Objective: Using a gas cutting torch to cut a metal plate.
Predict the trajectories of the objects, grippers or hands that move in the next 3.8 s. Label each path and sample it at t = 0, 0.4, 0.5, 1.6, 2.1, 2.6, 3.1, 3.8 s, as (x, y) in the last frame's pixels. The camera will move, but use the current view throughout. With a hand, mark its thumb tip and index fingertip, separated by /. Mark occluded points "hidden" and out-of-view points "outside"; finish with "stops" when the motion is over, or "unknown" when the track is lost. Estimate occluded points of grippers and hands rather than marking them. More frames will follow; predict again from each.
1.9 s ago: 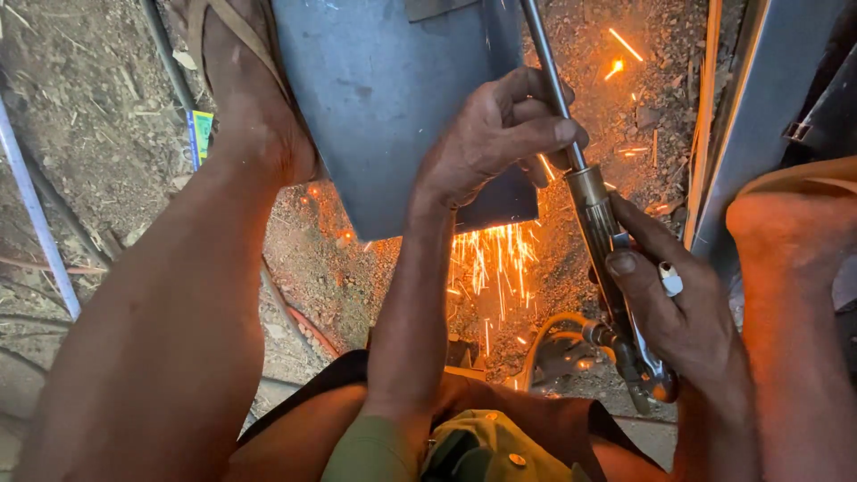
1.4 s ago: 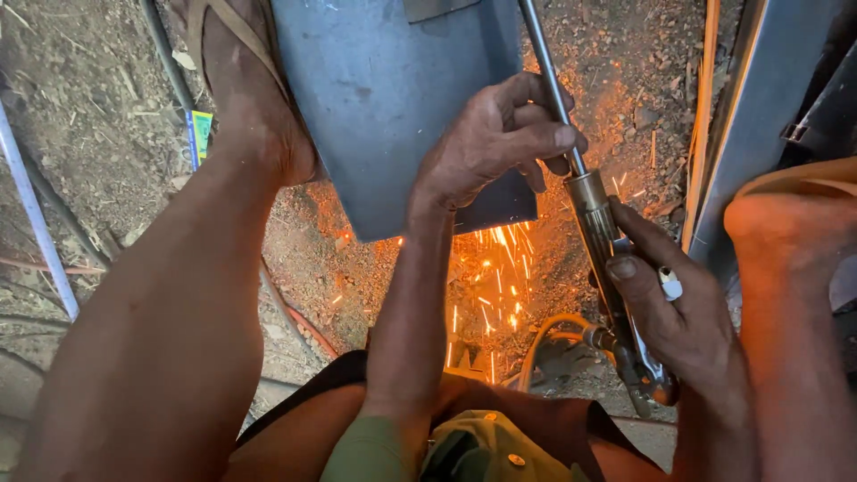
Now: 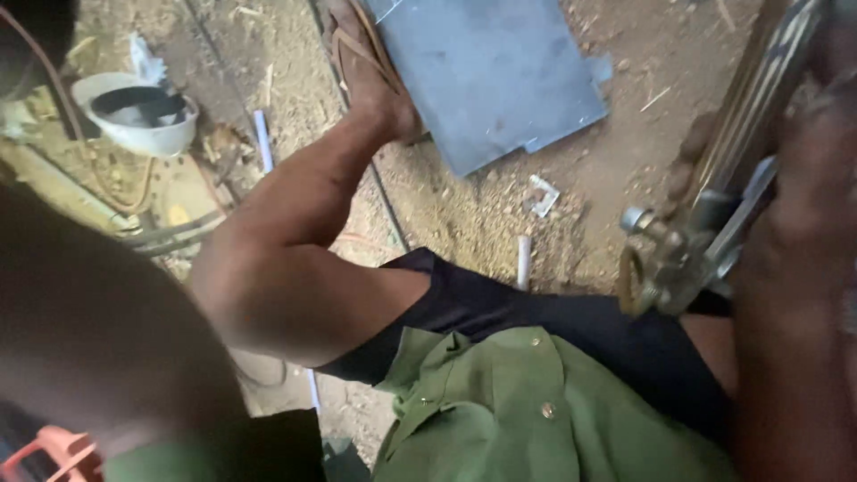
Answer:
brass gas cutting torch: (737, 141) (742, 159) (700, 151) (536, 45) (522, 46) (528, 47) (506, 57) (483, 48)
white cigarette: (761, 214) (778, 215) (783, 215) (617, 85) (597, 72) (604, 74) (573, 83) (543, 69)
left hand: (344, 18)/(373, 27) (373, 1)/outside unknown
right hand: (840, 112)/(802, 25) (809, 180)/(758, 116) (750, 179)/(717, 120) (551, 62)/(566, 16) (529, 45)/(555, 17) (538, 53)/(556, 20) (512, 72)/(532, 40) (482, 62)/(508, 28)

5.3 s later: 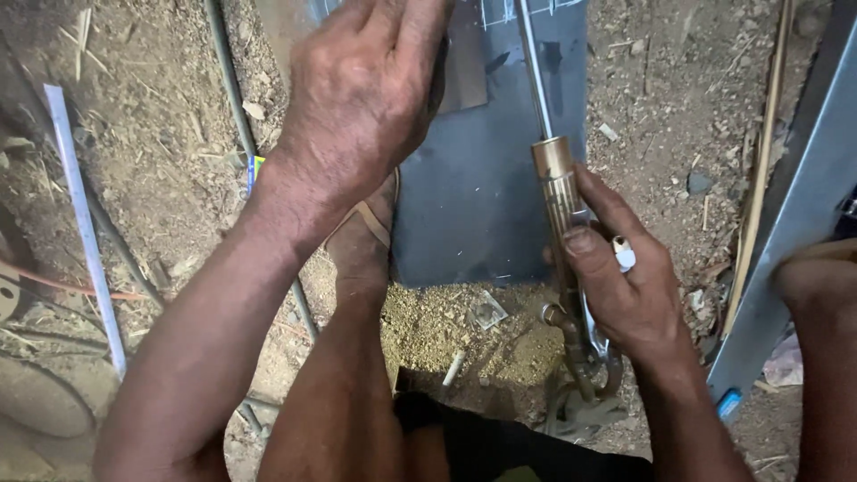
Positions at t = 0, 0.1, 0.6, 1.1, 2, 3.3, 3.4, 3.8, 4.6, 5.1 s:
brass gas cutting torch: (560, 194) (559, 192) (564, 184) (570, 178) (570, 176) hidden hidden (578, 146) (600, 169) (579, 197)
dark metal bracket with a hole: (438, 70) (438, 68) (435, 73) (386, 78) (386, 78) (386, 78) (386, 78) (386, 78) (386, 78) (419, 80)
white cigarette: (624, 254) (624, 252) (635, 240) (642, 234) (630, 230) hidden hidden (633, 211) (677, 243) (655, 260)
left hand: (414, 25)/outside (413, 29)/outside (432, 54)/outside (549, 160)/(530, 108) (553, 152)/(542, 103) (433, 257)/(437, 235) (432, 253)/(436, 233) (386, 140)/(339, 68) (405, 118)/(352, 43) (444, 94)/outside
right hand: (578, 239)/(583, 171) (578, 237)/(582, 169) (590, 227)/(590, 164) (595, 219)/(591, 153) (583, 217)/(581, 152) unknown

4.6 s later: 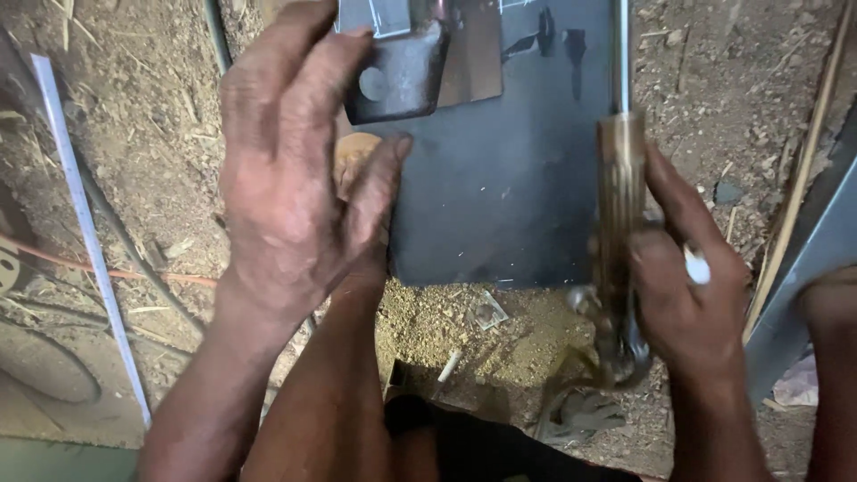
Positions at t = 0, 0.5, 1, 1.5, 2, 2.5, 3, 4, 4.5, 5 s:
brass gas cutting torch: (620, 181) (594, 208) (597, 200) (599, 199) (590, 206) (692, 232) (731, 257) (611, 289) (588, 218) (575, 207)
dark metal bracket with a hole: (398, 75) (433, 75) (414, 81) (414, 81) (414, 81) (414, 81) (442, 76) (453, 69) (417, 89) (417, 89)
white cigarette: (696, 266) (670, 280) (671, 278) (672, 276) (659, 278) (781, 346) (821, 377) (691, 381) (661, 292) (648, 279)
left hand: (416, 117)/(362, 36) (458, 88)/outside (493, 277)/(514, 245) (443, 173)/(449, 154) (571, 178)/(553, 97) (460, 85)/outside (449, 42)/outside (426, 38)/(433, 9) (544, 226)/(539, 171) (554, 235)/(542, 144)
right hand: (640, 230)/(651, 148) (622, 261)/(625, 182) (620, 256)/(617, 184) (626, 259)/(618, 174) (613, 258)/(610, 184) (724, 268)/(718, 193) (787, 260)/(748, 226) (637, 346)/(632, 264) (615, 273)/(615, 189) (598, 257)/(604, 181)

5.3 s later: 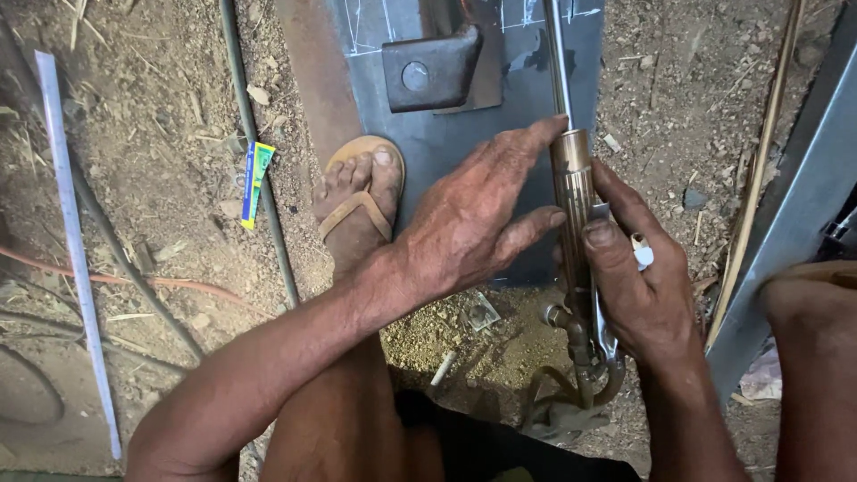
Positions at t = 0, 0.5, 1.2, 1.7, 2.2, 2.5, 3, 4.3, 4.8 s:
brass gas cutting torch: (574, 187) (576, 188) (575, 189) (576, 192) (578, 195) (579, 198) (578, 200) (579, 207) (577, 214)
white cigarette: (643, 253) (643, 254) (643, 255) (643, 256) (643, 261) (644, 264) (644, 266) (644, 273) (642, 279)
left hand: (557, 221)/(553, 126) (558, 223)/(558, 126) (560, 222)/(554, 126) (558, 224)/(558, 129) (559, 228)/(560, 131) (557, 230)/(563, 133) (560, 234)/(562, 138) stops
right hand: (597, 229)/(597, 165) (595, 232)/(600, 170) (594, 234)/(598, 172) (594, 237)/(597, 176) (595, 241)/(599, 176) (594, 243)/(599, 179) (596, 248)/(601, 187) (595, 252)/(599, 193) (593, 258)/(600, 197)

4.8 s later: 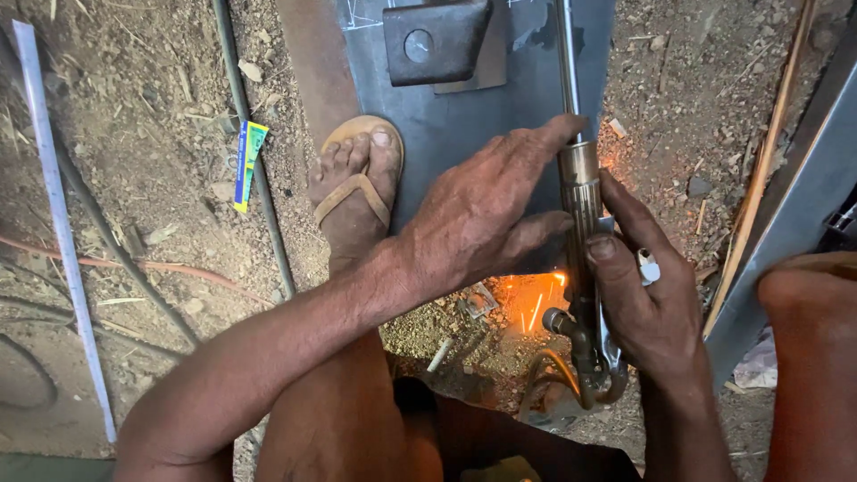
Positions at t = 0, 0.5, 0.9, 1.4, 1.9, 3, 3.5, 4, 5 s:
brass gas cutting torch: (583, 201) (582, 205) (584, 209) (583, 213) (581, 216) (579, 227) (578, 235) (579, 242) (575, 251)
white cigarette: (648, 268) (647, 274) (648, 278) (647, 282) (645, 286) (643, 297) (643, 304) (642, 309) (637, 319)
left hand: (568, 223)/(571, 125) (560, 227)/(574, 131) (561, 231)/(572, 133) (561, 230)/(571, 135) (559, 230)/(570, 136) (556, 235)/(570, 141) (558, 237)/(573, 147) (558, 237)/(573, 151) (555, 246)/(568, 155)
right hand: (599, 247)/(606, 183) (598, 253)/(606, 191) (601, 255)/(609, 195) (598, 262)/(607, 197) (596, 264)/(604, 202) (596, 276)/(604, 213) (592, 281)/(600, 216) (595, 288)/(603, 224) (589, 298)/(596, 237)

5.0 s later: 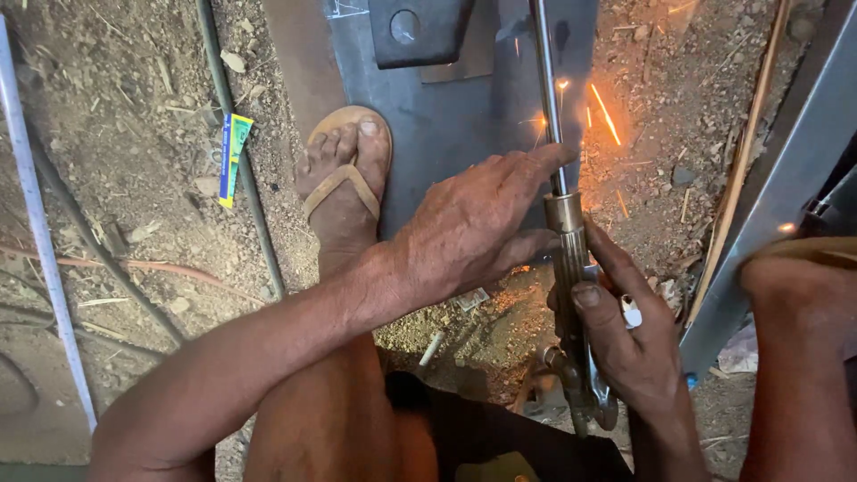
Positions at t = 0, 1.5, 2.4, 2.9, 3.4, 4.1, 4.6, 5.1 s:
brass gas cutting torch: (569, 246) (568, 261) (567, 269) (567, 275) (564, 278) (561, 277) stops
white cigarette: (631, 313) (627, 326) (624, 335) (620, 339) (606, 338) (607, 333) (602, 333) (599, 335)
left hand: (549, 241)/(562, 149) (560, 245)/(562, 167) (548, 246)/(562, 178) (546, 252)/(559, 185) (543, 256)/(563, 188) (539, 253)/(556, 193) (536, 256)/(556, 194) (531, 255)/(553, 194)
right hand: (583, 293)/(590, 231) (580, 307)/(586, 244) (579, 315)/(584, 251) (575, 317)/(578, 255) (565, 320)/(572, 257) (564, 317)/(570, 254) stops

